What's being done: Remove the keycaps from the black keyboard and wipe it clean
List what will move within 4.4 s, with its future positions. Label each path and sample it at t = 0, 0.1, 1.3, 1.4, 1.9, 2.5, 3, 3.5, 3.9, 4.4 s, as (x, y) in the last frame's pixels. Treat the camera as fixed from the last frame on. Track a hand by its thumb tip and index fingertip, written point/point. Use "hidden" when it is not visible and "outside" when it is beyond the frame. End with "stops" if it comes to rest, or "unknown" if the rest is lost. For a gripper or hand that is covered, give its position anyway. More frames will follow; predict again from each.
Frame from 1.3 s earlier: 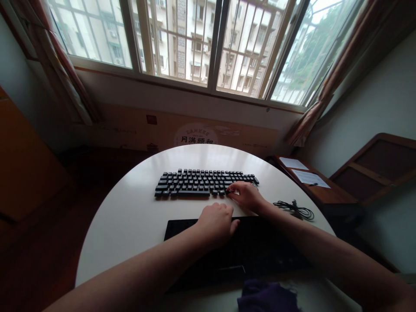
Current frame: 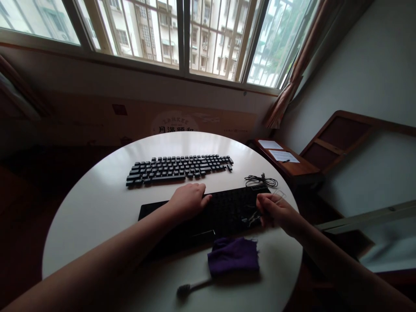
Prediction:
wire keycap puller: (263, 211) (264, 207) (263, 214) (264, 214) (271, 186) (216, 178) (217, 163) (210, 169) (216, 169) (215, 169)
black keycap: hidden hidden (245, 219) (245, 219) (250, 197) (200, 180) (205, 178) (204, 171) (212, 172) (210, 173)
left hand: (210, 196)/(202, 197) (210, 196)/(202, 197) (210, 196)/(202, 198) (210, 196)/(202, 198) (210, 195)/(205, 194) (204, 179)/(210, 186) (207, 176)/(207, 187) (205, 173)/(208, 184) (211, 202)/(215, 198) (209, 204)/(213, 199)
right hand: (257, 195)/(263, 212) (257, 191)/(262, 209) (259, 200)/(261, 221) (261, 199)/(262, 219) (269, 170)/(270, 189) (202, 183)/(211, 188) (210, 164)/(206, 170) (206, 177)/(207, 177) (214, 177)/(212, 176) (214, 176)/(211, 175)

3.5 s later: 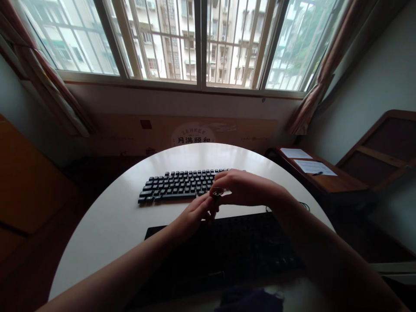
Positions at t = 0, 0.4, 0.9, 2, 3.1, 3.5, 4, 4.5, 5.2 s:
wire keycap puller: (221, 192) (230, 187) (229, 186) (226, 188) (229, 185) (260, 170) (303, 238) (297, 240) (306, 253)
black keycap: (215, 194) (226, 190) stops
left hand: (215, 197)/(220, 208) (223, 231)/(228, 225) (221, 233)/(227, 226) (221, 233)/(226, 225) (221, 234)/(227, 226) (222, 233)/(227, 226) (224, 230)/(228, 222) stops
right hand: (217, 203)/(218, 202) (228, 197)/(226, 195) (229, 195)/(225, 193) (228, 195)/(225, 194) (224, 188)/(226, 189) (256, 147)/(247, 172) (297, 222)/(302, 248) (289, 226)/(296, 253) (300, 235)/(304, 264)

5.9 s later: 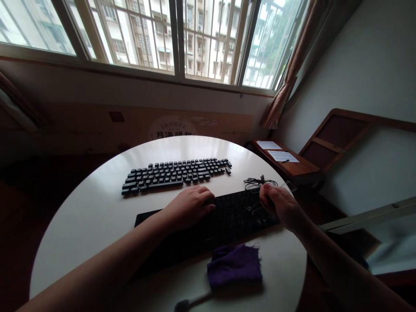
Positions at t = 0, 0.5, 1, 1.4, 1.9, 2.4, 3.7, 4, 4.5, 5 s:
wire keycap puller: (268, 197) (216, 181) (216, 188) (220, 185) hidden hidden (241, 166) (272, 189) (275, 206) (269, 202)
black keycap: (250, 209) (200, 180) (204, 186) (209, 183) (215, 183) (214, 178) stops
left hand: (213, 206)/(214, 202) (203, 184)/(202, 195) (205, 185)/(213, 188) (206, 187)/(207, 195) (205, 200)/(205, 202) (204, 201)/(205, 203) (204, 201)/(205, 203) (207, 198)/(206, 201) stops
right hand: (263, 185)/(266, 205) (205, 183)/(215, 193) (209, 185)/(200, 184) (213, 182)/(208, 180) (216, 182)/(213, 181) (215, 180)/(212, 179) (243, 154)/(230, 162) (271, 179)/(264, 189) (271, 191)/(274, 210) (263, 191)/(270, 209)

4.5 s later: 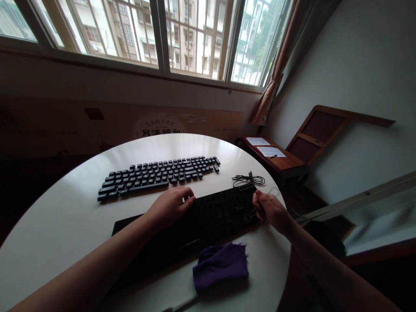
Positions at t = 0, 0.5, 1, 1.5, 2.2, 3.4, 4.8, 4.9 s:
wire keycap puller: (261, 204) (256, 200) (261, 207) (259, 201) (207, 193) hidden hidden hidden
black keycap: hidden hidden (248, 215) (246, 214) (186, 190) (209, 179) (205, 176) (205, 175)
right hand: (257, 189)/(260, 208) (250, 189)/(256, 206) (257, 197)/(261, 216) (255, 185)/(259, 203) (195, 194)/(205, 201) (211, 181)/(208, 179) (206, 176)/(204, 176) (206, 175)/(203, 174)

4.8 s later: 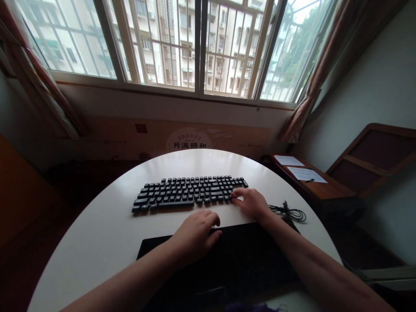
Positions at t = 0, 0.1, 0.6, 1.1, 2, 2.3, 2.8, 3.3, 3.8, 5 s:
wire keycap puller: hidden hidden (300, 196) (320, 250) (314, 256) (320, 261) (303, 222) (239, 216) (241, 218) hidden
black keycap: hidden hidden hidden hidden (294, 266) (295, 265) (280, 234) (219, 215) (218, 211) (240, 197)
left hand: (219, 233)/(218, 230) (219, 233)/(219, 229) (220, 233)/(220, 231) (222, 231)/(222, 228) (222, 231)/(222, 228) (223, 231)/(222, 228) (226, 229)/(224, 228) (221, 214)/(219, 224) (221, 215)/(220, 220) (222, 233)/(224, 230)
right hand: (234, 198)/(231, 197) (235, 197)/(232, 195) (311, 173)/(267, 184) (311, 231)/(310, 250) (304, 243)/(309, 265) (315, 244)/(315, 265) (290, 207)/(292, 225) (232, 211)/(229, 223) (232, 209)/(222, 211) (242, 200)/(237, 197)

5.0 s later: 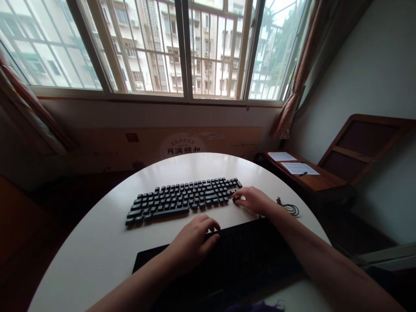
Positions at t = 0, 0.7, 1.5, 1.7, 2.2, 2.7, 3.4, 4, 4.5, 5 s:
wire keycap puller: hidden hidden (324, 231) (329, 243) (311, 239) (319, 246) (295, 214) (237, 211) hidden hidden
black keycap: hidden hidden hidden hidden hidden (300, 257) (276, 226) (217, 218) (216, 221) (218, 224)
left hand: (217, 237)/(220, 234) (218, 236)/(221, 236) (219, 236)/(222, 234) (221, 236)/(222, 233) (220, 236)/(222, 233) (220, 235)/(222, 233) (222, 232)/(224, 221) (217, 222)/(221, 211) (220, 226)/(219, 216) (220, 229)/(221, 220)
right hand: (236, 202)/(232, 199) (233, 200)/(230, 196) (316, 213)/(309, 227) (318, 221)/(321, 243) (299, 223)/(307, 243) (310, 230)/(316, 252) (284, 203)/(290, 223) (235, 205)/(232, 220) (240, 188)/(236, 188) (240, 193)/(236, 190)

